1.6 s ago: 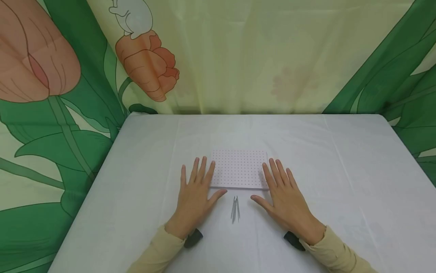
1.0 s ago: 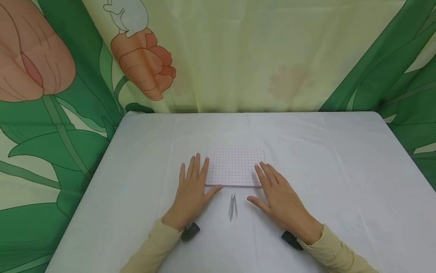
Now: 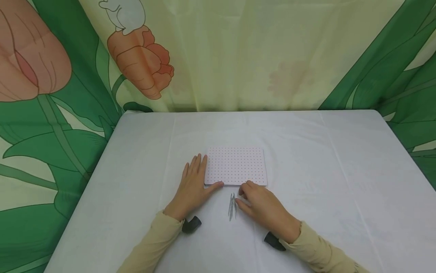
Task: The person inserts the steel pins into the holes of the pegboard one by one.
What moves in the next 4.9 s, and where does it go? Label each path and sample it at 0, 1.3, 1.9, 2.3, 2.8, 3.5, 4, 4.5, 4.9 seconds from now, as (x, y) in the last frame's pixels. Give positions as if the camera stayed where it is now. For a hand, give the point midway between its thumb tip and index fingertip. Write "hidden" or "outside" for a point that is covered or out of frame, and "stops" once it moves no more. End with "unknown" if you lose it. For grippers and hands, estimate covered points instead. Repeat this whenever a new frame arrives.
steel pin: hidden hidden hidden hidden (234, 198) (234, 191) (235, 188) (238, 178) (237, 169)
right hand: (241, 200) (240, 203) (241, 203) (243, 204) (242, 204) (240, 198) (237, 190) (240, 179) (241, 167)

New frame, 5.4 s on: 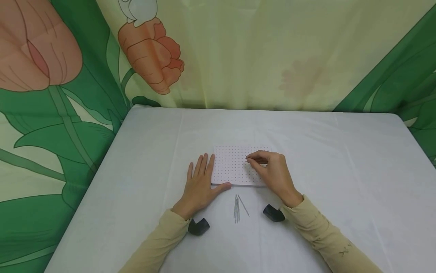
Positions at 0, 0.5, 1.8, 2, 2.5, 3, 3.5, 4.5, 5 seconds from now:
right hand: (251, 160) (250, 160) (254, 159) (257, 160) (255, 174) (250, 191) (247, 203) (252, 207) (252, 206)

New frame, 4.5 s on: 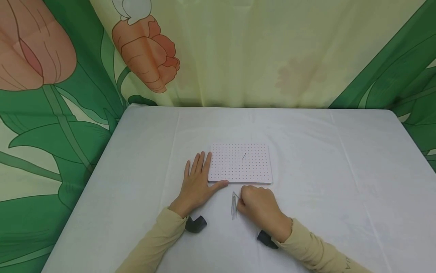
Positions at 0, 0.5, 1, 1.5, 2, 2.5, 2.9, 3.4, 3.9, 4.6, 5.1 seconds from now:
steel pin: (238, 196) (237, 198) (237, 198) (236, 192) (235, 191) (235, 189) (238, 185) (242, 178) (247, 166) (247, 159) (248, 158)
right hand: (248, 204) (248, 203) (248, 205) (243, 200) (241, 198) (239, 194) (241, 189) (246, 180) (252, 166) (251, 158) (251, 157)

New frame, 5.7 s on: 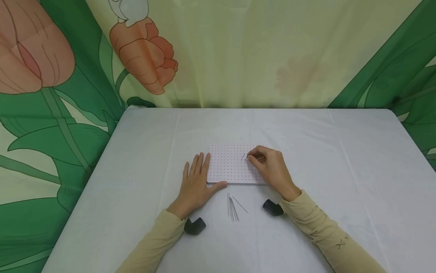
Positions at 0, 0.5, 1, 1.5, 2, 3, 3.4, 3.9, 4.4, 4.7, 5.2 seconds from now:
steel pin: (240, 205) (240, 205) (240, 205) (240, 205) (240, 205) (240, 205) (239, 202) (239, 198) (237, 197) (234, 195) (232, 191)
right hand: (250, 158) (249, 157) (249, 158) (250, 160) (252, 167) (244, 198) (243, 201) (249, 203) (246, 201) (240, 200) (235, 194)

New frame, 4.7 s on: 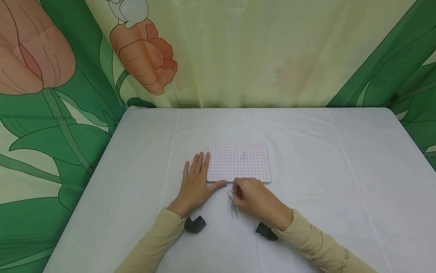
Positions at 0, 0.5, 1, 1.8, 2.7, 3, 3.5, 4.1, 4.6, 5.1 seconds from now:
steel pin: (233, 193) (231, 190) (236, 183) (246, 166) (249, 157) stops
right hand: (239, 198) (235, 193) (240, 186) (251, 166) (253, 158) (252, 158) (251, 159) (254, 160) (250, 171) (241, 189)

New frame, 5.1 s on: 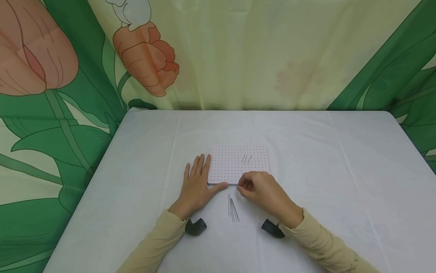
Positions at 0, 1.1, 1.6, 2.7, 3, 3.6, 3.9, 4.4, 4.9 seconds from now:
steel pin: hidden hidden hidden hidden hidden hidden (232, 200) (231, 198) (235, 190)
right hand: (242, 190) (239, 205) (241, 207) (243, 208) (242, 207) (242, 206) (240, 207) (238, 206) (239, 193)

